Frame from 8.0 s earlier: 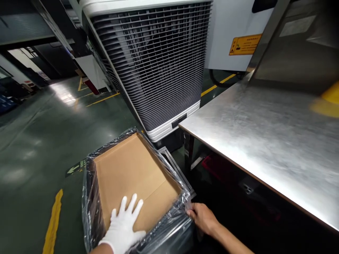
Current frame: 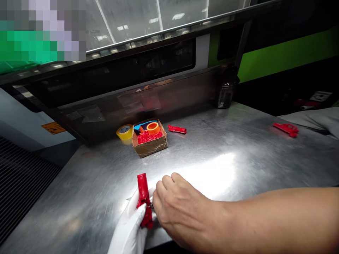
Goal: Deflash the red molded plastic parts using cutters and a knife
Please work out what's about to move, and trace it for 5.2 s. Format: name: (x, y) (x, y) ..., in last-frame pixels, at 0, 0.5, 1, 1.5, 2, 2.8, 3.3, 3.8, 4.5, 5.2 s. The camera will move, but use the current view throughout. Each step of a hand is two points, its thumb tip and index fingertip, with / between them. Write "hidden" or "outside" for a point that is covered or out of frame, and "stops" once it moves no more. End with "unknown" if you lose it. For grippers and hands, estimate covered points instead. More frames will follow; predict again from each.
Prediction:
red molded plastic part: hidden hidden hidden (137, 186) (124, 183) (131, 181) stops
red molded plastic part: (177, 130) (177, 130) (177, 130) (177, 130) (177, 130) (167, 155) (154, 214) (144, 231) (141, 224) (145, 224)
beige-handled cutters: (153, 205) (154, 204) (154, 199) (170, 179) (177, 156) (181, 142) (169, 187) (165, 195) (163, 236) (151, 238)
right hand: (168, 215)/(170, 214) (171, 219)/(168, 209) (172, 208)/(168, 211) (170, 185)/(175, 180) (176, 166)/(182, 158) (177, 152)/(176, 151) (168, 205)/(164, 206) (166, 211)/(167, 202) (170, 247)/(172, 229) (164, 243)/(169, 237)

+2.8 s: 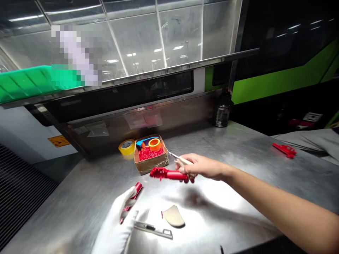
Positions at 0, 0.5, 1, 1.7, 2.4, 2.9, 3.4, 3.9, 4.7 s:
red molded plastic part: (169, 174) (155, 244) outside outside (144, 253) (142, 253) (143, 252) (141, 242) (146, 212)
beige-handled cutters: (183, 162) (173, 205) (169, 213) outside outside outside hidden hidden (156, 223)
left hand: (139, 203)/(133, 188) (154, 253)/(149, 232) outside (142, 253)/(136, 226) outside/(156, 241) outside/(153, 245) outside/(149, 230) (154, 252)/(152, 231) (153, 222)/(152, 200)
right hand: (179, 171)/(178, 170) (171, 229)/(167, 229) (169, 236)/(170, 226) outside outside outside outside outside (171, 240)/(167, 231)

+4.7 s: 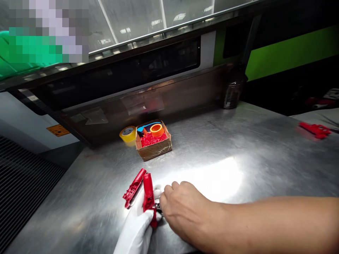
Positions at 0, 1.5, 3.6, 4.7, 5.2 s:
red molded plastic part: (149, 199) (128, 180) (121, 237) hidden hidden
beige-handled cutters: (160, 207) (194, 170) stops
metal utility knife: (158, 211) (158, 211) (158, 211) outside outside
left hand: (157, 208)/(155, 186) (128, 178)/(130, 170) (118, 217)/(130, 208) unknown
right hand: (177, 223)/(173, 215) (175, 188)/(177, 186) (143, 140)/(144, 138) outside outside

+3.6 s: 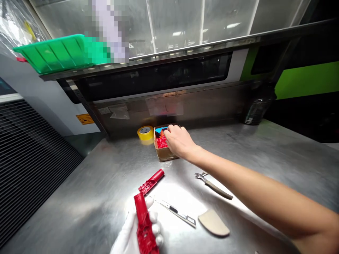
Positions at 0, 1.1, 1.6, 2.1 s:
red molded plastic part: (145, 226) hidden hidden outside
metal utility knife: (175, 211) outside outside outside
right hand: (168, 139)/(167, 137) outside outside outside

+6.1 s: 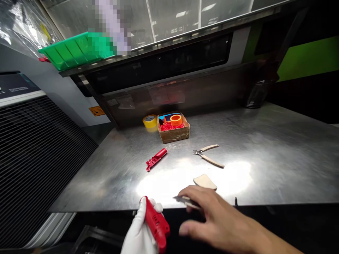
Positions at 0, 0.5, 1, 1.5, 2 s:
red molded plastic part: (156, 224) (159, 214) (155, 217) stops
metal utility knife: (189, 202) (183, 208) (176, 224) (178, 214) (186, 201)
left hand: (151, 201)/(154, 201) (150, 194)/(157, 202) unknown
right hand: (181, 227)/(182, 210) (176, 215)/(174, 216) (164, 250)/(165, 230) (173, 229)/(171, 224) (182, 211)/(181, 211)

